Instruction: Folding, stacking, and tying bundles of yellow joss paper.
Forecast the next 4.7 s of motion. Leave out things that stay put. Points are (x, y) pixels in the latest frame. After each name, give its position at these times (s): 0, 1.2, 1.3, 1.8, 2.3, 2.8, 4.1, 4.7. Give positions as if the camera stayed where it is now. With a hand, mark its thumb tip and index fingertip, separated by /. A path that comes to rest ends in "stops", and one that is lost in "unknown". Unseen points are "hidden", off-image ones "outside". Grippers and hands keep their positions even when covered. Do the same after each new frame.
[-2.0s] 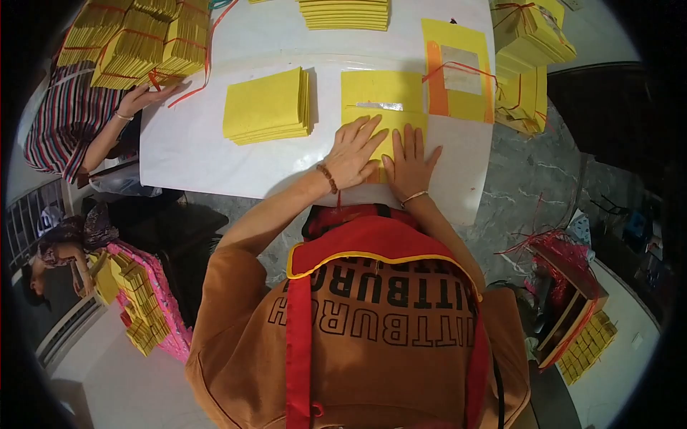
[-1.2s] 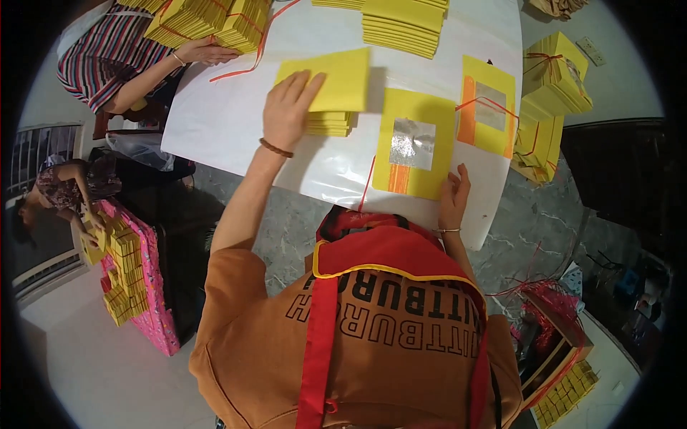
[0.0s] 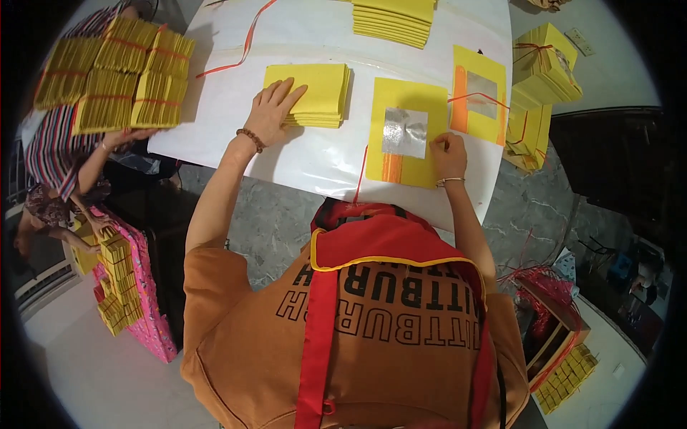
yellow joss paper packet with silver foil: (406, 133) (425, 120) (424, 122) (422, 126) (424, 121) (425, 122) (414, 149) (411, 143)
left hand: (286, 120)/(304, 87) (377, 127)/(377, 136) (375, 128)/(377, 139) (376, 140)/(386, 135) (379, 142)/(387, 132) (383, 125)/(388, 133) (372, 160)/(376, 164) (374, 161)/(378, 163)
right hand: (431, 144)/(437, 139) (450, 158)/(450, 140) (445, 157)/(445, 141) (433, 153)/(429, 152) (432, 151)/(428, 151) (431, 151)/(428, 150) (430, 157)/(428, 149) (430, 158)/(428, 147)

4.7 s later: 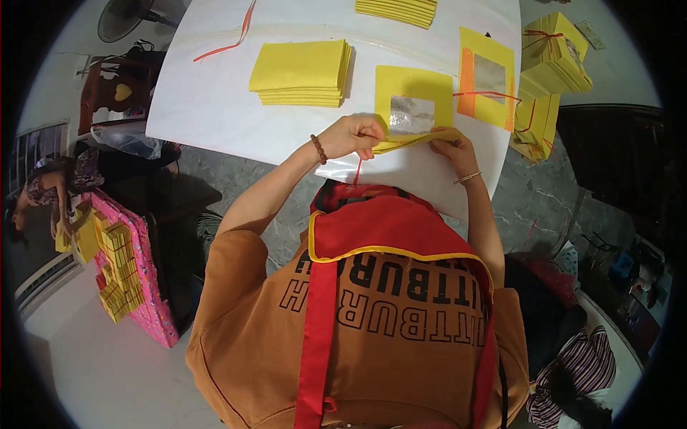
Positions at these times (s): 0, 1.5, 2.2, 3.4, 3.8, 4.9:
left hand: (376, 142)/(380, 144) (375, 149)/(380, 148) (369, 139)/(374, 136) (379, 132)/(381, 124) (378, 135)/(383, 133) (383, 131)/(381, 126)

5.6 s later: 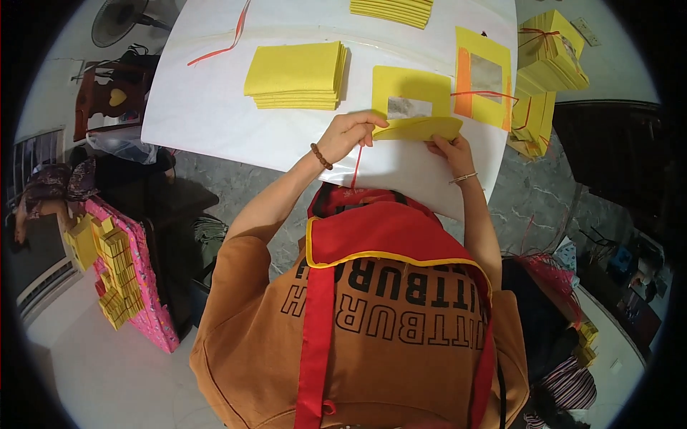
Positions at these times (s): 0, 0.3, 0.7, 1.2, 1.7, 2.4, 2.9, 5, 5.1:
yellow joss paper packet with silver foil: (411, 113) (410, 113) (407, 129) (412, 144) (409, 149) (417, 126) stops
left hand: (377, 126)/(385, 128) (380, 133)/(380, 129) (371, 158)/(371, 154) (369, 163)/(392, 146) (375, 167)/(387, 159) (386, 123)/(376, 119) (386, 125)/(376, 112) (408, 153)/(412, 123) (407, 154)/(413, 127)
right hand: (435, 136)/(433, 130) (433, 141)/(431, 133) (429, 161)/(434, 155) (433, 179)/(437, 174) (427, 187)/(426, 170) (437, 147)/(452, 133) (432, 149)/(443, 131) (427, 128)/(437, 109) (438, 126)/(445, 110)

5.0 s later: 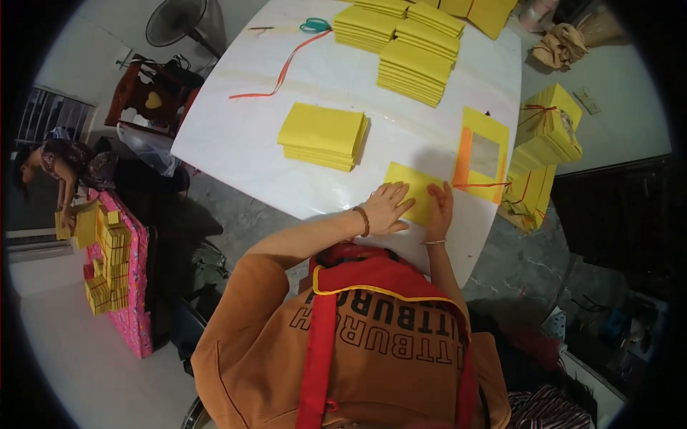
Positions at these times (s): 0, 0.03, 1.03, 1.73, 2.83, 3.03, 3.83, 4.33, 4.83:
yellow joss paper packet with silver foil: (414, 193) (415, 192) (328, 127) (330, 121) hidden hidden hidden hidden hidden
stack of folded yellow joss paper: (322, 138) (322, 138) (322, 138) (328, 133) (359, 161) (359, 157) (369, 148) (366, 153) (360, 157)
left hand: (407, 218)/(414, 192) (405, 219)/(415, 195) (310, 137)/(322, 122) (307, 131)/(288, 120) (338, 177)/(335, 133) (339, 179)/(337, 133) (342, 142)/(346, 126) (344, 142)/(339, 134) (349, 144)/(333, 137)
right hand: (426, 198)/(438, 181) (436, 197)/(445, 182) (392, 162)/(385, 157) (347, 133)/(360, 132) (379, 191)/(391, 143) (378, 192)/(386, 151) (404, 162)/(381, 156) (402, 166)/(378, 161) (398, 168)/(375, 165)

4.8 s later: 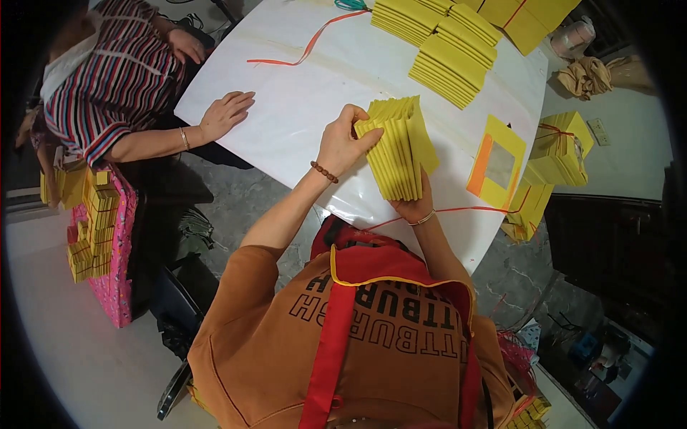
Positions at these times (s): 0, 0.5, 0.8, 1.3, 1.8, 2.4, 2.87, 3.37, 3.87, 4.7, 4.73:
stack of folded yellow joss paper: (397, 147) (400, 144) (392, 140) (396, 118) (369, 53) (383, 43) (376, 35) (389, 37) stops
red plastic tying string: (440, 210) (440, 210) (440, 210) (440, 210) (440, 210) (440, 210) (461, 219) (495, 216) (524, 220) outside (245, 423)
left hand: (381, 131)/(364, 120) (374, 125)/(360, 122) (366, 156)/(350, 111) (351, 128)/(351, 108) (361, 64)/(359, 57) (384, 41)/(361, 51) (373, 31)/(382, 40) (437, 242)/(453, 211) (381, 194)/(387, 197) (278, 328)/(250, 281) (289, 342)/(261, 289)
right hand: (419, 162)/(396, 155) (419, 163)/(401, 156) (405, 169)/(411, 150) (406, 140)/(408, 129) (396, 103)/(400, 92) (464, 236)/(468, 215) (469, 227)/(472, 225) (484, 199)/(472, 207) (586, 158)/(584, 164) (273, 284)/(260, 298) (256, 298)/(245, 310)

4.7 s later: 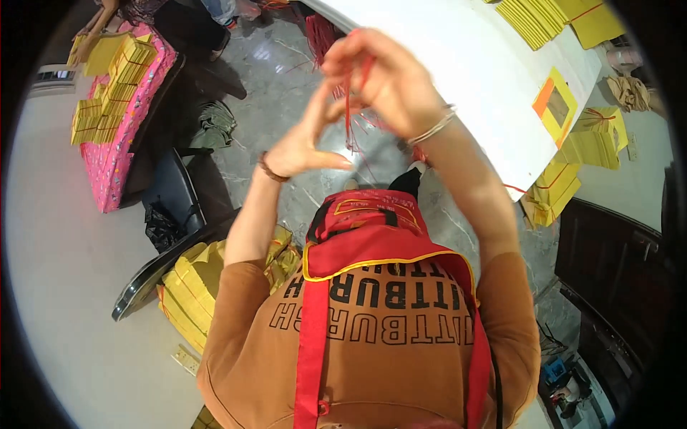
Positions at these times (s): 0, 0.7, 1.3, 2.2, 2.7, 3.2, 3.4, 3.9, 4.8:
red plastic tying string: (349, 91) (337, 155) (416, 156) outside hidden hidden hidden hidden hidden
left hand: (354, 160)/(345, 78) (317, 111)/(332, 108) (401, 140)/(403, 140) outside unknown
right hand: (374, 34)/(347, 48) (307, 199)/(301, 181) (413, 167)/(406, 172) (534, 98)/(531, 90) (564, 119)/(563, 116) (509, 178)/(509, 177) (473, 207)/(472, 206) (403, 283)/(405, 281) (505, 218)/(505, 214)

